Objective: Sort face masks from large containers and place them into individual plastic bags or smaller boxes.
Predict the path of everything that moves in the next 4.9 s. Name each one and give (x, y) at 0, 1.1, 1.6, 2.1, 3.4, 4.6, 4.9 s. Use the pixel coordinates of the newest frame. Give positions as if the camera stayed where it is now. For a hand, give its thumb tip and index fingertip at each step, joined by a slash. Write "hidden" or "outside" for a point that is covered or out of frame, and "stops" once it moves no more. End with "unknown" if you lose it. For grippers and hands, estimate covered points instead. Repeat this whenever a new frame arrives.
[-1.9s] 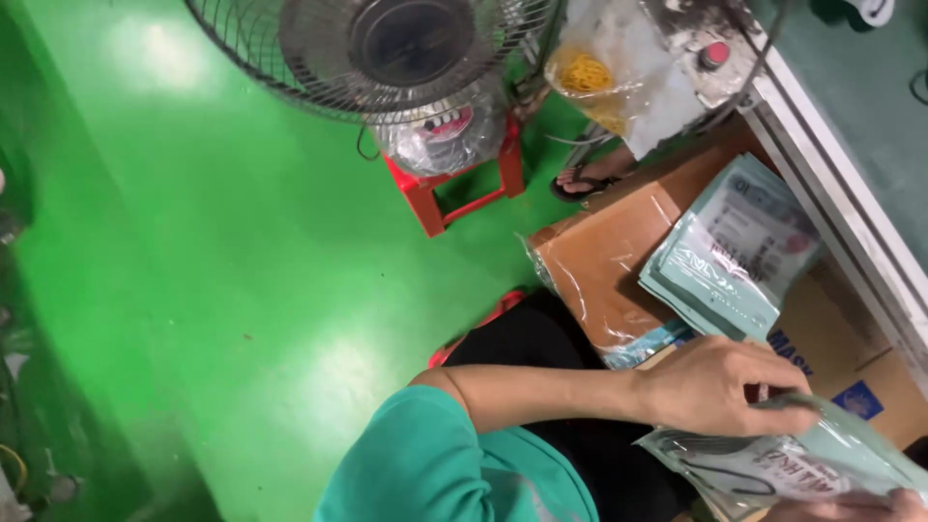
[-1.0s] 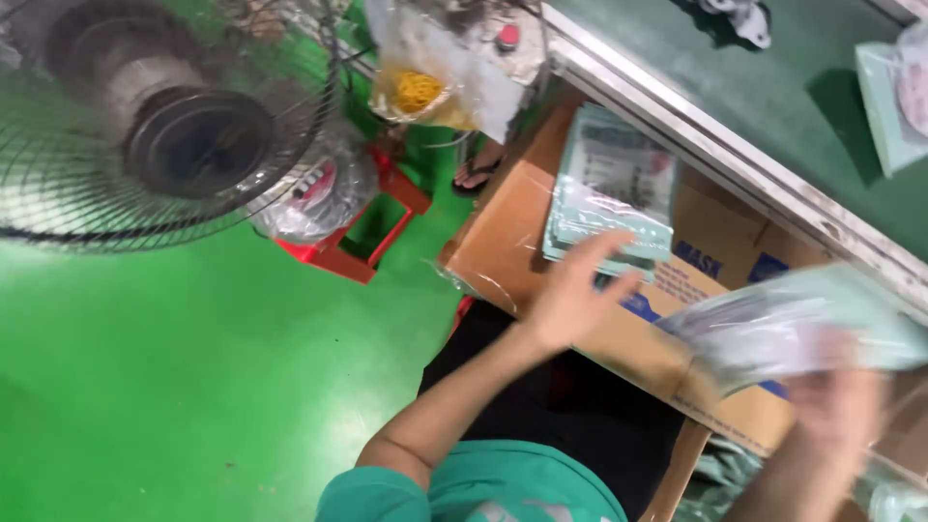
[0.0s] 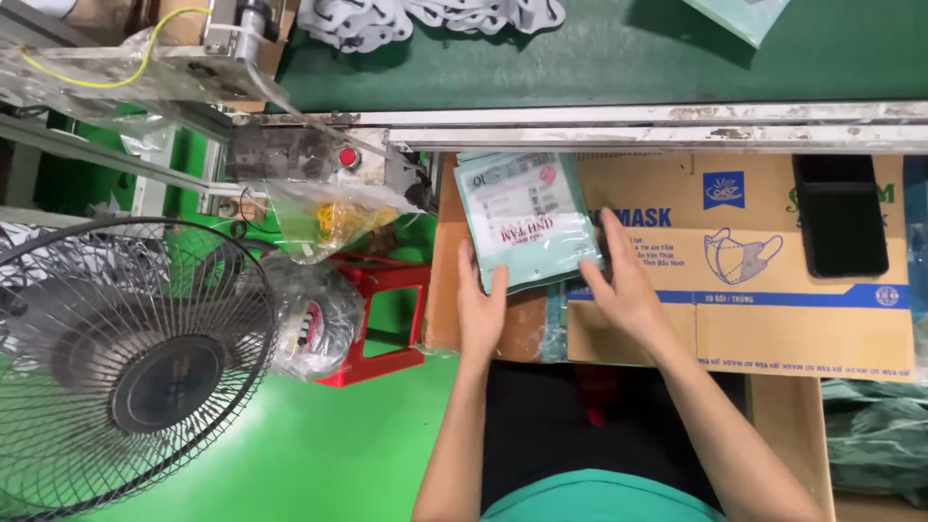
bunch of grey face masks: (478, 15) (478, 15) outside outside (719, 305) (603, 291) (616, 288)
mint-green plastic mask pouch: (528, 218) (533, 207) (533, 207) (533, 207) (533, 207) (531, 216) (604, 188)
left hand: (501, 267)/(466, 240) (652, 376)/(671, 347) unknown
right hand: (581, 263)/(605, 212) (496, 410)/(492, 408) (469, 52)/(423, 11) (503, 16)/(484, 5) (689, 333)/(770, 248) (612, 285)/(622, 270) (651, 270)/(661, 264)

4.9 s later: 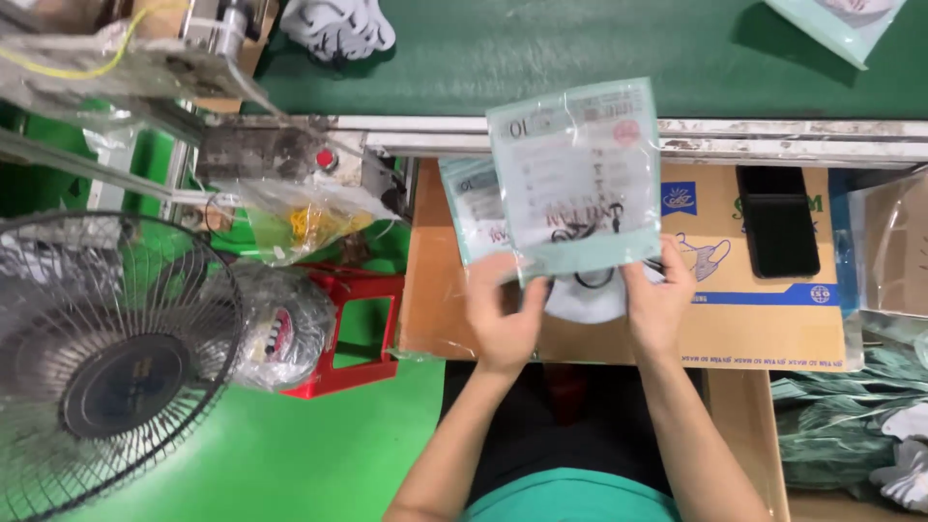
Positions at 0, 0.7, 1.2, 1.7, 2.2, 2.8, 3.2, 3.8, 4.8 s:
bunch of grey face masks: (587, 273) (589, 214) (602, 258) (619, 314) (627, 314) hidden hidden hidden hidden
mint-green plastic mask pouch: (576, 181) (577, 210) (630, 298) (597, 301) (615, 301) (626, 303) (626, 326) (619, 325) outside
left hand: (559, 274)/(552, 268) (601, 297)/(598, 281) (626, 289)/(637, 266) (566, 271)/(567, 268) (608, 290)/(602, 288) (616, 298)/(610, 288) (625, 308)/(623, 299) (635, 323)/(634, 310) (589, 287)/(597, 265)
right hand: (619, 253)/(627, 249) (625, 275)/(618, 262) (641, 311)/(644, 288) (694, 269)/(703, 246) (677, 284)/(700, 248) (660, 320)/(661, 302) (661, 330)/(668, 319) (643, 331)/(640, 323) (915, 243)/outside

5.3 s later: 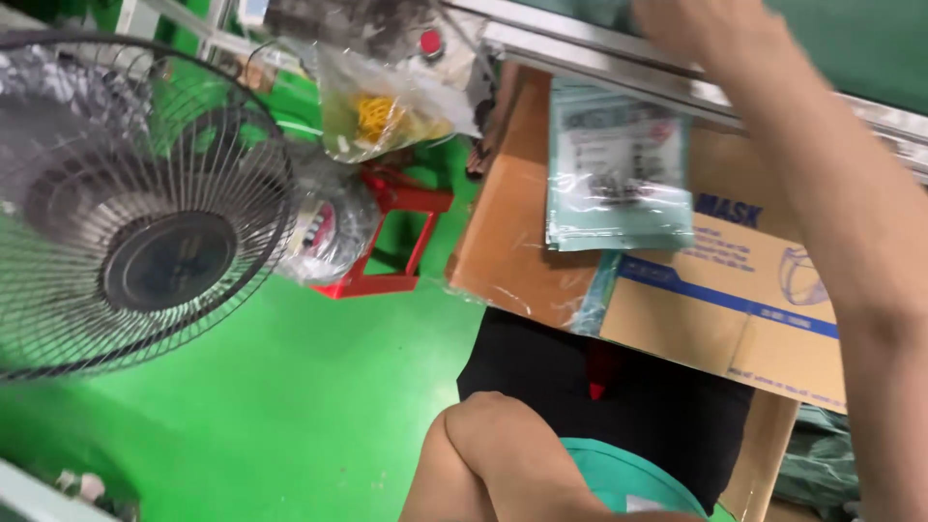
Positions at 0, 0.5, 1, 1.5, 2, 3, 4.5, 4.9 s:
bunch of grey face masks: (733, 43) (773, 198) (807, 329) (779, 313) (769, 266) (648, 250) (757, 374) (753, 411)
mint-green plastic mask pouch: (619, 164) (619, 164) (619, 164) (619, 164) (616, 178) (636, 185) (810, 376) (807, 424)

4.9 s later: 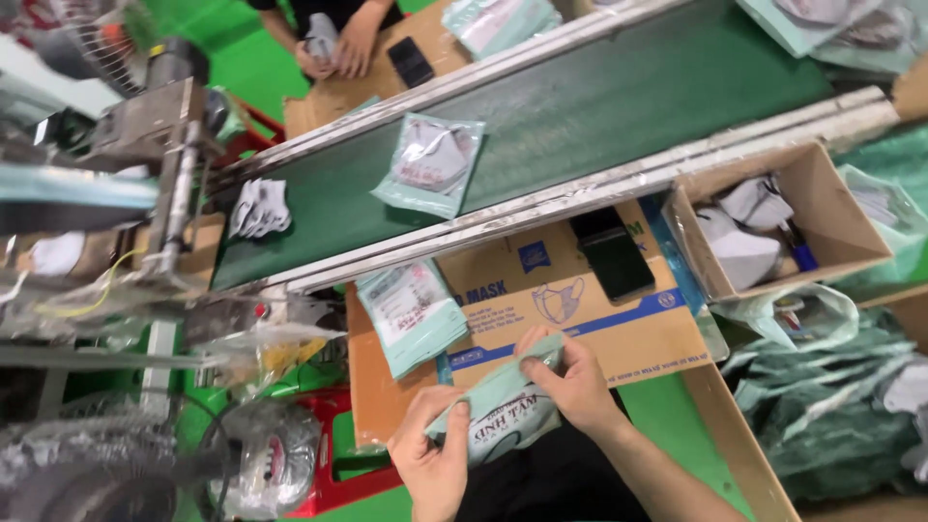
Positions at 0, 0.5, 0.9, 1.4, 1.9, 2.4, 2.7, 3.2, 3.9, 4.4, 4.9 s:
bunch of grey face masks: (508, 416) (488, 435) hidden hidden hidden (497, 370) hidden hidden hidden hidden hidden
mint-green plastic mask pouch: (500, 405) (481, 419) (435, 412) (354, 424) (387, 432) (494, 361) hidden hidden hidden hidden hidden
bunch of grey face masks: (260, 207) (260, 207) (260, 207) (260, 207) (260, 207) (260, 207) (260, 207) (260, 202) (319, 230) (340, 242) (378, 321)
left hand: (460, 401)/(458, 398) (456, 422)/(453, 418) (421, 417)/(413, 412) (360, 412)/(354, 411) (387, 418)/(386, 417) (428, 425)/(420, 399) (466, 515)/(464, 485) (473, 491)/(471, 471) (447, 389)/(442, 369) (384, 271)/(373, 248) (417, 312)/(402, 295)
right hand: (524, 366)/(530, 365) (495, 397)/(493, 391) (445, 410)/(449, 398) (366, 411)/(365, 401) (394, 431)/(400, 422) (528, 337)/(535, 318) (678, 185)/(670, 181) (327, 211)/(282, 201) (371, 190)/(345, 175) (423, 213)/(392, 200) (463, 297)/(433, 277)

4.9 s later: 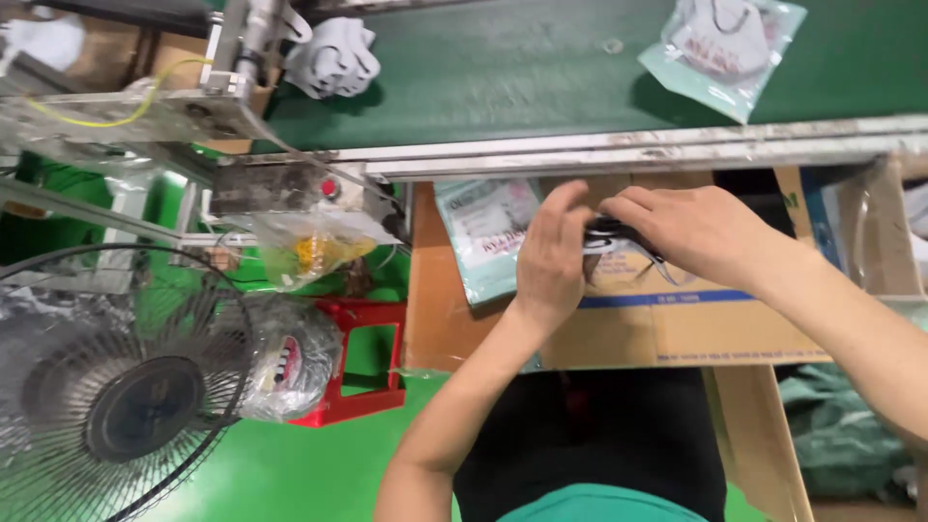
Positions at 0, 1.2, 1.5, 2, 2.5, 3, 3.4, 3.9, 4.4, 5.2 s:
bunch of grey face masks: (612, 239) (661, 258) (651, 247) (547, 255) (573, 250) (546, 264) (552, 263) (580, 275) (623, 293) hidden
mint-green plastic mask pouch: (490, 233) (490, 233) (490, 233) (503, 223) (559, 208) (515, 241) (557, 278) (626, 289) (606, 320) (578, 324)
left hand: (592, 240)/(593, 214) (638, 304)/(624, 235) (575, 282)/(568, 250) (525, 254)/(524, 249) (564, 288)/(544, 276) (545, 280)/(534, 268) (628, 384)/(631, 368) (580, 305)/(581, 288) (560, 305)/(560, 304) (580, 337)/(588, 317)
right hand: (651, 235)/(617, 202) (644, 305)/(688, 233) (676, 258)/(674, 247) (572, 256)/(578, 239) (606, 268)/(613, 253) (590, 303)/(581, 284) (617, 296)/(609, 283) (649, 302)/(659, 287) (665, 284)/(669, 285) (619, 332)/(626, 323)

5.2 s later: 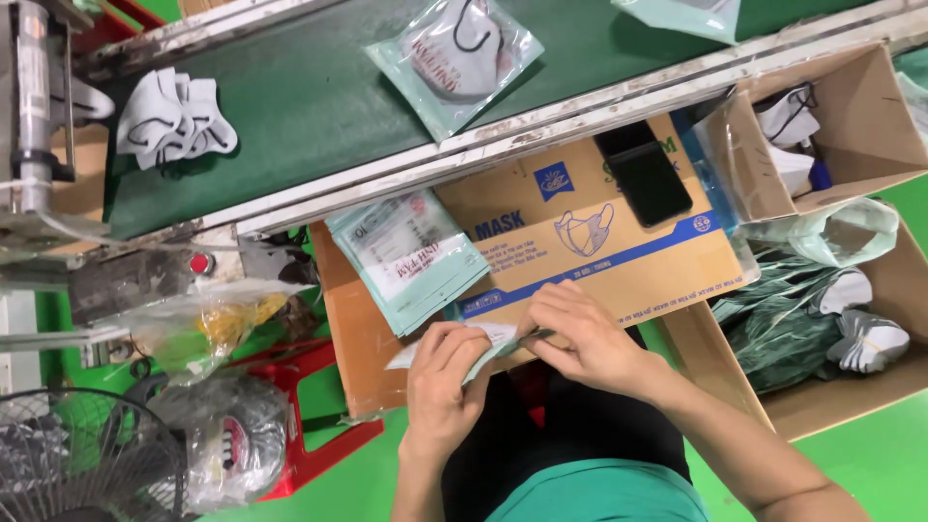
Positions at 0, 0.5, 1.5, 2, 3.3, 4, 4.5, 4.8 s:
bunch of grey face masks: (174, 117) (174, 117) (174, 117) (174, 117) (505, 291) (554, 285) (526, 283) (535, 259)
left hand: (489, 363)/(488, 345) (483, 346)/(478, 343) (409, 314)/(391, 288) (399, 302)/(368, 289) (544, 303)/(503, 250) (557, 308)/(526, 243) (537, 303)/(505, 252) (431, 306)/(425, 293)
right hand: (526, 345)/(530, 335) (517, 349)/(517, 334) (751, 128)/(722, 121) (454, 274)/(455, 233) (576, 303)/(583, 204) (573, 317)/(582, 213) (577, 279)/(566, 235) (573, 237)/(563, 222)

